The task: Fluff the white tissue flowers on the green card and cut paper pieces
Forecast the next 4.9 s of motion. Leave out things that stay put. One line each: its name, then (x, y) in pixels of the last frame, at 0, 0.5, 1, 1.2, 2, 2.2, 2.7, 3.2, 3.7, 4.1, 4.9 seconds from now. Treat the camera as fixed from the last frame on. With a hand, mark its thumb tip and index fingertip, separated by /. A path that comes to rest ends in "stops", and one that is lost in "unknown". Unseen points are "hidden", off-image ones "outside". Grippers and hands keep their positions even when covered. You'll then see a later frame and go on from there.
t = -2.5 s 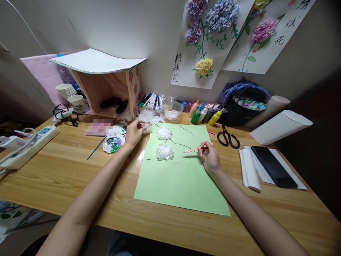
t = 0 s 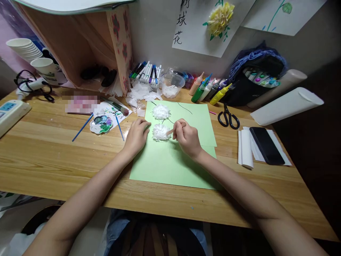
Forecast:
thin wooden stick: (172, 131) (174, 126) (182, 127) (182, 127) (182, 136) (179, 137) (179, 134) (176, 142) (175, 134) stops
left hand: (148, 130)/(153, 126) (149, 129)/(153, 127) (146, 125)/(148, 123) (138, 112)/(136, 108) (162, 143)/(159, 143) (163, 148)/(162, 149) (163, 139)/(162, 141) (163, 136)/(161, 138) (147, 130)/(146, 129) stops
right hand: (177, 124)/(174, 133) (179, 113)/(176, 124) (198, 117)/(191, 125) (195, 118)/(191, 125) (197, 126)/(189, 136) (190, 129)/(183, 139) (194, 128)/(186, 136) (184, 144)/(178, 149) (183, 127)/(178, 138) (186, 124)/(180, 135) (182, 122)/(178, 134)

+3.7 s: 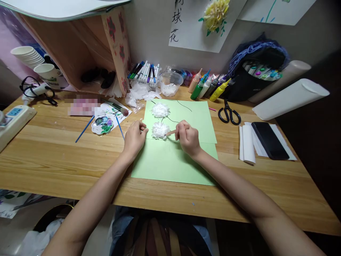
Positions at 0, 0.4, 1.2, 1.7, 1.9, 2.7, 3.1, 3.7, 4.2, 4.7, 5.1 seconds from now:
thin wooden stick: (174, 132) (175, 131) (173, 130) (185, 125) (191, 124) (191, 124) (191, 125) (189, 125) (184, 133) (175, 143) (177, 144)
small white tissue piece: hidden hidden hidden hidden hidden (140, 90) (144, 94) (146, 130) (144, 128) (164, 140) (164, 139)
left hand: (146, 129)/(146, 128) (146, 130)/(146, 129) (146, 130)/(147, 130) (144, 129)/(146, 129) (138, 106)/(139, 105) (139, 88)/(139, 89) (143, 92)/(138, 98) (143, 130)/(142, 126) (142, 129)/(141, 130) (159, 141)/(159, 142) (160, 138)/(159, 140)
right hand: (181, 124)/(177, 136) (184, 122)/(178, 132) (180, 120)/(176, 132) (200, 111)/(194, 121) (201, 114)/(199, 122) (204, 115)/(200, 122) (204, 115)/(200, 122) (204, 115)/(199, 123) (201, 126)/(193, 135) (179, 146)/(174, 150) (184, 150)/(178, 153)

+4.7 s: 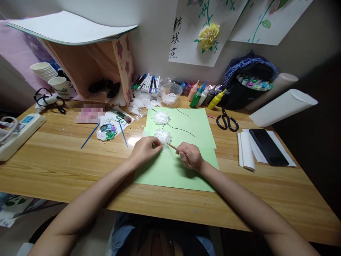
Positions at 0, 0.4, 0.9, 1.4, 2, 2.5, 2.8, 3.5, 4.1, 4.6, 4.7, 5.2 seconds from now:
thin wooden stick: (176, 149) (177, 150) (173, 149) (172, 144) (173, 134) (186, 135) (185, 136) (174, 141) (172, 149) stops
small white tissue piece: hidden hidden hidden hidden hidden hidden (146, 131) (164, 149) (163, 142) stops
left hand: (161, 147)/(161, 148) (161, 144)/(161, 146) (162, 141)/(159, 143) (151, 135)/(151, 134) (150, 135)/(152, 134) (137, 125)/(136, 127) (145, 133)/(142, 133) (164, 149)/(162, 148) (162, 142)/(161, 139) (162, 140)/(162, 137) stops
right hand: (180, 152)/(175, 156) (184, 156)/(179, 159) (176, 153)/(173, 156) (177, 145)/(175, 150) (179, 122)/(177, 131) (199, 124)/(195, 132) (198, 124)/(195, 132) (183, 141)/(177, 147) (180, 155)/(176, 158) (177, 157)/(174, 160) (177, 158)/(174, 161) (175, 155)/(172, 158)

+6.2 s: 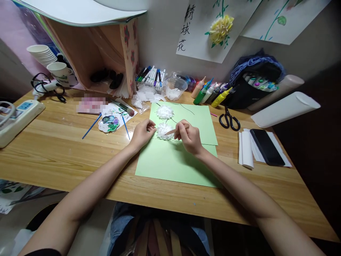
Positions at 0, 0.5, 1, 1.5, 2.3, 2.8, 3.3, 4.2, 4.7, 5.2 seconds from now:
thin wooden stick: (172, 132) (173, 136) (164, 130) (193, 126) (193, 125) (183, 136) (177, 143) (173, 134) (176, 131) (171, 131)
small white tissue piece: hidden hidden hidden hidden (154, 87) (168, 145) (166, 139) hidden hidden hidden
left hand: (156, 129)/(155, 127) (155, 129)/(155, 127) (156, 129)/(155, 127) (152, 121)/(153, 121) (154, 89)/(151, 85) (167, 141)/(165, 134) (165, 138)/(165, 130) (156, 132)/(157, 127) stops
right hand: (179, 124)/(176, 134) (180, 135)/(175, 142) (164, 119)/(165, 126) (208, 117)/(202, 124) (208, 117)/(202, 124) (199, 130)/(191, 137) (184, 150)/(179, 152) (179, 130)/(177, 138) (184, 122)/(179, 131) (174, 123)/(172, 132)

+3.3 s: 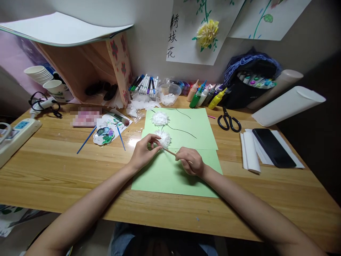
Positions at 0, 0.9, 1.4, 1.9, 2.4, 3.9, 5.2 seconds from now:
thin wooden stick: (172, 153) (168, 143) (170, 139) (165, 140) (164, 140) (186, 133) (179, 145)
left hand: (161, 147)/(160, 139) (152, 141)/(153, 136) (151, 141)/(153, 136) (152, 141)/(153, 137) (152, 141)/(153, 137) (138, 106)/(139, 108) (161, 146)/(164, 146)
right hand: (180, 159)/(176, 163) (174, 139)/(172, 147) (177, 130)/(174, 140) (167, 132)/(167, 141) (166, 129)/(167, 139) (200, 124)/(197, 131) (192, 138)/(186, 147)

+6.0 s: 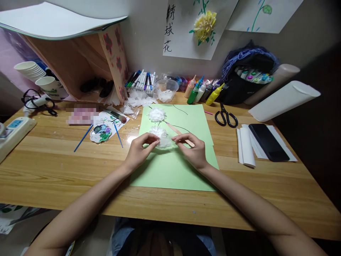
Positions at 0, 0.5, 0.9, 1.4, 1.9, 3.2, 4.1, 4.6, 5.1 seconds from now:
thin wooden stick: (176, 130) (171, 133) (198, 116) (180, 144) (172, 147) (170, 140) (172, 136) (194, 116) (202, 118)
small white tissue piece: (163, 142) (164, 147) (166, 150) (163, 143) (161, 140) hidden hidden hidden hidden
small white tissue piece: (168, 142) (168, 145) (189, 128) (189, 124) (189, 124) (189, 124) hidden hidden hidden
left hand: (159, 142)/(159, 141) (162, 145)/(161, 142) (164, 149)/(163, 144) (159, 143)/(160, 137) (160, 142)/(160, 137) (147, 134)/(148, 133) (147, 134)/(148, 133) (147, 137)/(141, 126) (150, 137)/(144, 135)
right hand: (178, 142)/(177, 141) (172, 143)/(175, 143) (192, 126)/(195, 124) (194, 144)/(193, 155) (180, 152)/(181, 160) (176, 134)/(178, 146) (180, 125)/(180, 139) (205, 120)/(200, 124) (196, 129)/(195, 132)

